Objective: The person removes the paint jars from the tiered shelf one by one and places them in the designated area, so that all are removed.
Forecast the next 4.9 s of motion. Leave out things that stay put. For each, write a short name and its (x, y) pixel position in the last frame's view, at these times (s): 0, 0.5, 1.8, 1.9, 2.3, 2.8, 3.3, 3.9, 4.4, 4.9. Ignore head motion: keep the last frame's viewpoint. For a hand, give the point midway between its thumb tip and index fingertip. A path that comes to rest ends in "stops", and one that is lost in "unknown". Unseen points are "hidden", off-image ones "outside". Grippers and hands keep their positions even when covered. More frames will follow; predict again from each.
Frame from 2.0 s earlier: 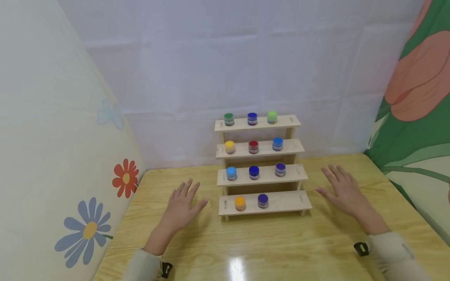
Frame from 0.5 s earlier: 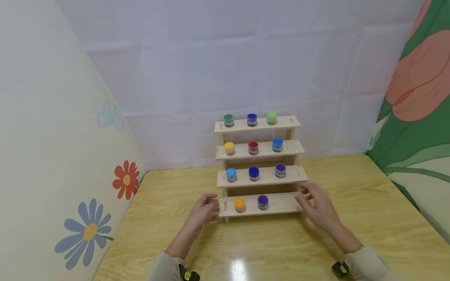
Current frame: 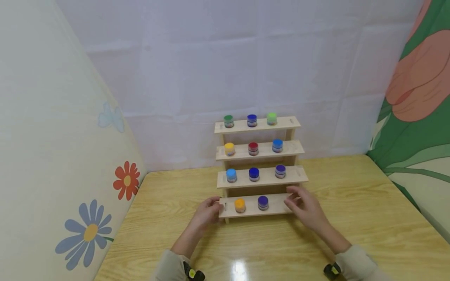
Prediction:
purple paint jar: (263, 203) (263, 203) (263, 202) (263, 202) (266, 202) (280, 201) (300, 198) (318, 189) (320, 186) (318, 185)
right hand: (271, 194) (261, 195) (245, 201) (245, 201) (247, 201) (262, 200) (282, 197) (299, 188) (301, 184) (300, 184)

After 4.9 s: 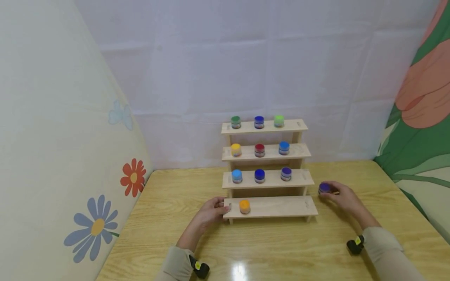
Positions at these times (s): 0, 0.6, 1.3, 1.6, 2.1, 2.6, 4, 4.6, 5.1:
right hand: (305, 187) (305, 185) (304, 183) (309, 180) (308, 181) (296, 186) (249, 200) (239, 202) (232, 202)

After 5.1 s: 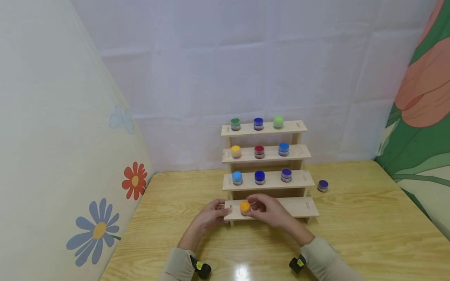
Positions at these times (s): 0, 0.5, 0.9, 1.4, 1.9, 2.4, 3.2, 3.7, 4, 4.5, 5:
orange paint jar: (245, 208) (245, 208) (245, 208) (246, 207) (252, 206) (269, 205) (306, 202) (327, 195) (333, 191) (338, 186) (337, 184)
right hand: (232, 204) (228, 206) (227, 207) (228, 207) (234, 205) (250, 203) (286, 200) (307, 193) (313, 189) (318, 183) (318, 182)

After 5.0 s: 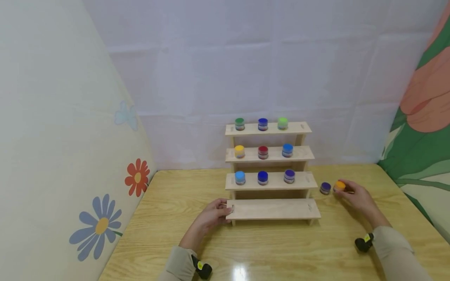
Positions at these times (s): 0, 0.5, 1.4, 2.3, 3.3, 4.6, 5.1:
right hand: (320, 184) (320, 184) (319, 182) (306, 168) (284, 173) (272, 174) (273, 175)

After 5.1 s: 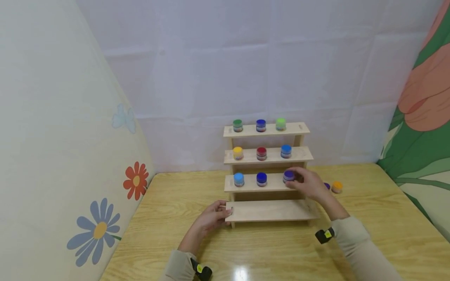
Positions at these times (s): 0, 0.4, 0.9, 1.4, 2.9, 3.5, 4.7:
purple paint jar: (289, 177) (293, 177) (304, 176) (321, 175) (351, 180) (351, 184) (349, 186)
right hand: (272, 176) (275, 175) (286, 174) (303, 172) (331, 178) (333, 181) (331, 183)

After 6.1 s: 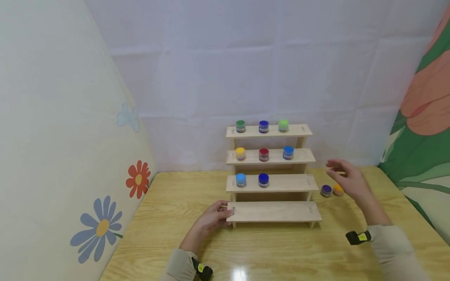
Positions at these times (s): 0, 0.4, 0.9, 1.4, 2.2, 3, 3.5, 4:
dark blue paint jar: (264, 180) (264, 180) (264, 180) (264, 180) (264, 180) (263, 180) (264, 180) (277, 182)
right hand: (310, 164) (295, 169) (279, 172) (268, 172) (255, 175) (246, 178) (246, 178) (259, 179)

